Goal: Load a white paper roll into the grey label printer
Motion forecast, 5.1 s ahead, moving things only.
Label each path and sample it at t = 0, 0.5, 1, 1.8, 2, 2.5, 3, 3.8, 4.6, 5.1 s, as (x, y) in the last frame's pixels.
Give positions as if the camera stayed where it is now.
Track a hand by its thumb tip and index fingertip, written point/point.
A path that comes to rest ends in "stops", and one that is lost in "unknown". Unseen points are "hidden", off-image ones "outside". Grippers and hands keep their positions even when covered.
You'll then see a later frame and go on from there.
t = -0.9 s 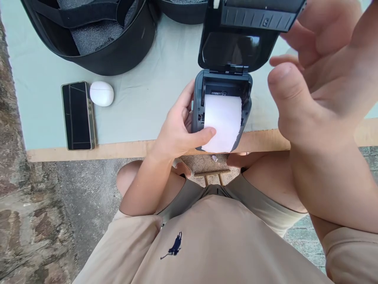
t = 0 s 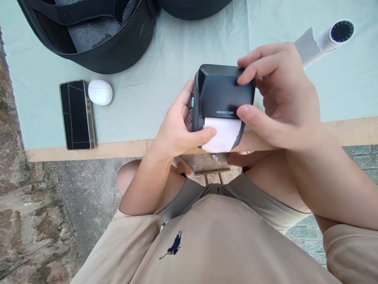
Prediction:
grey label printer: (223, 106) (220, 106) (220, 105) (221, 94) (219, 97) (219, 102) (221, 102) (223, 102) (225, 104) (229, 119)
white paper roll with narrow core: (222, 133) (218, 134) (220, 133) (218, 111) (219, 102) (220, 104) (314, 59) (265, 96) (274, 90) (262, 93)
left hand: (219, 136)/(212, 87) (204, 100)/(208, 82) (190, 86)/(211, 80) (190, 89)/(199, 68) (196, 96)/(203, 72) (202, 99)/(207, 75) (202, 97)/(206, 75) (205, 97)/(214, 75) (208, 93)/(219, 77) (163, 149)/(204, 94)
right hand: (237, 113)/(237, 88) (227, 117)/(229, 67) (229, 112)/(228, 65) (247, 92)/(267, 36) (288, 33)/(309, 57) (227, 104)/(221, 89) (337, 29)/(280, 58) (250, 116)/(260, 84) (256, 113)/(267, 82) (252, 108)/(257, 92)

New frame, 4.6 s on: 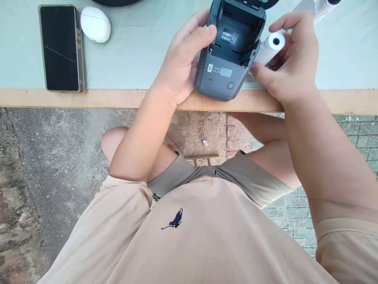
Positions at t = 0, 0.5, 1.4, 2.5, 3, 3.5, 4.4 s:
grey label printer: (229, 49) (234, 51) (227, 46) (223, 45) (222, 49) (220, 48) (218, 44)
white paper roll with narrow core: (269, 49) (259, 55) (264, 53) (261, 50) stops
white paper roll with wide black core: (319, 8) (319, 8) (319, 8) (308, 16) (333, 31) outside (232, 36)
left hand: (216, 30)/(228, 14) (175, 49)/(213, 26) (209, 28)/(220, 18) (203, 30)/(214, 15) (206, 36)/(213, 21) (201, 25)/(211, 17) (206, 31)/(215, 15)
right hand: (251, 76)/(264, 41) (248, 72)/(255, 53) (248, 76)/(257, 50) (289, 38)/outside (328, 28)/outside (243, 14)/outside (234, 42)/(236, 29)

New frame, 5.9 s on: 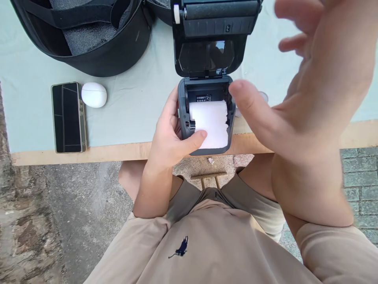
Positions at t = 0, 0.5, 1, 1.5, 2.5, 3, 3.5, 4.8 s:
grey label printer: (206, 110) (205, 112) (206, 119) (206, 117) (202, 103) (200, 110) (201, 111) (202, 113)
white paper roll with narrow core: (262, 98) (262, 98) (262, 98) (262, 98) (262, 98) (262, 98) (262, 98) (251, 104)
white paper roll with wide black core: (209, 117) (209, 137) (207, 148) (209, 145) (203, 113) (204, 112) hidden (295, 77)
left hand: (206, 136)/(191, 85) (208, 141)/(198, 100) (195, 120)/(196, 96) (172, 99)/(194, 98) (176, 99)/(187, 85) (177, 100)/(191, 88) (176, 98)/(193, 87) (178, 98)/(194, 83)

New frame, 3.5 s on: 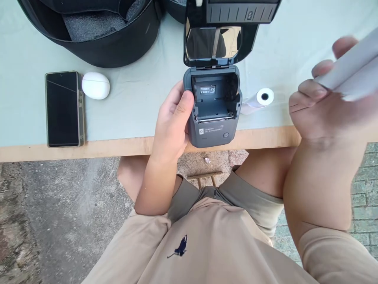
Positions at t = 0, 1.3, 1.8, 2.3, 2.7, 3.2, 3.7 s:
white paper roll with narrow core: (259, 100) (261, 98) (286, 97) (223, 91) (216, 101) (215, 108) (218, 110)
left hand: (190, 88)/(207, 78) (193, 87)/(209, 74) (191, 87)/(210, 83) (190, 86)/(210, 86) (193, 90)/(209, 89) (213, 114)/(208, 86) (217, 125)/(196, 71)

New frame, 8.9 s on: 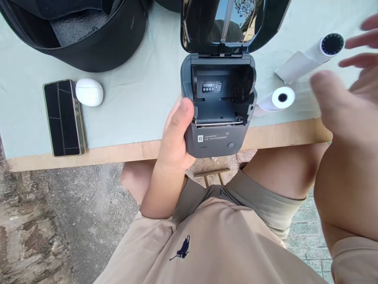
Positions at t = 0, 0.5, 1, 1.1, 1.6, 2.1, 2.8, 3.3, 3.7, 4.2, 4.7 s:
grey label printer: (219, 103) (218, 104) (214, 106) (213, 106) (211, 106) (210, 106) (214, 106) (213, 107) (218, 105) (213, 117) (219, 112)
left hand: (175, 89)/(219, 95) (181, 90)/(218, 85) (177, 91)/(216, 90) (179, 92)/(215, 89) (178, 90)/(211, 90) (210, 122)/(198, 88) (211, 133)/(196, 83) (215, 132)/(200, 82) (217, 129)/(201, 78) (183, 111)/(206, 91) (181, 89)/(213, 87)

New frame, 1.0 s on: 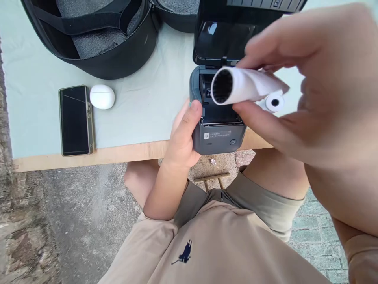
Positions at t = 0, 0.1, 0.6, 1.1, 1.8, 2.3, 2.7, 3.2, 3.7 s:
white paper roll with wide black core: hidden hidden hidden hidden (210, 119) hidden (216, 115) (205, 153) (216, 150)
left hand: (188, 94)/(220, 94) (190, 95)/(219, 94) (190, 93)/(216, 93) (216, 119)/(205, 92) (217, 129)/(202, 88) (221, 128)/(206, 88) (222, 125)/(207, 85) (196, 109)/(213, 94) (191, 93)/(218, 91)

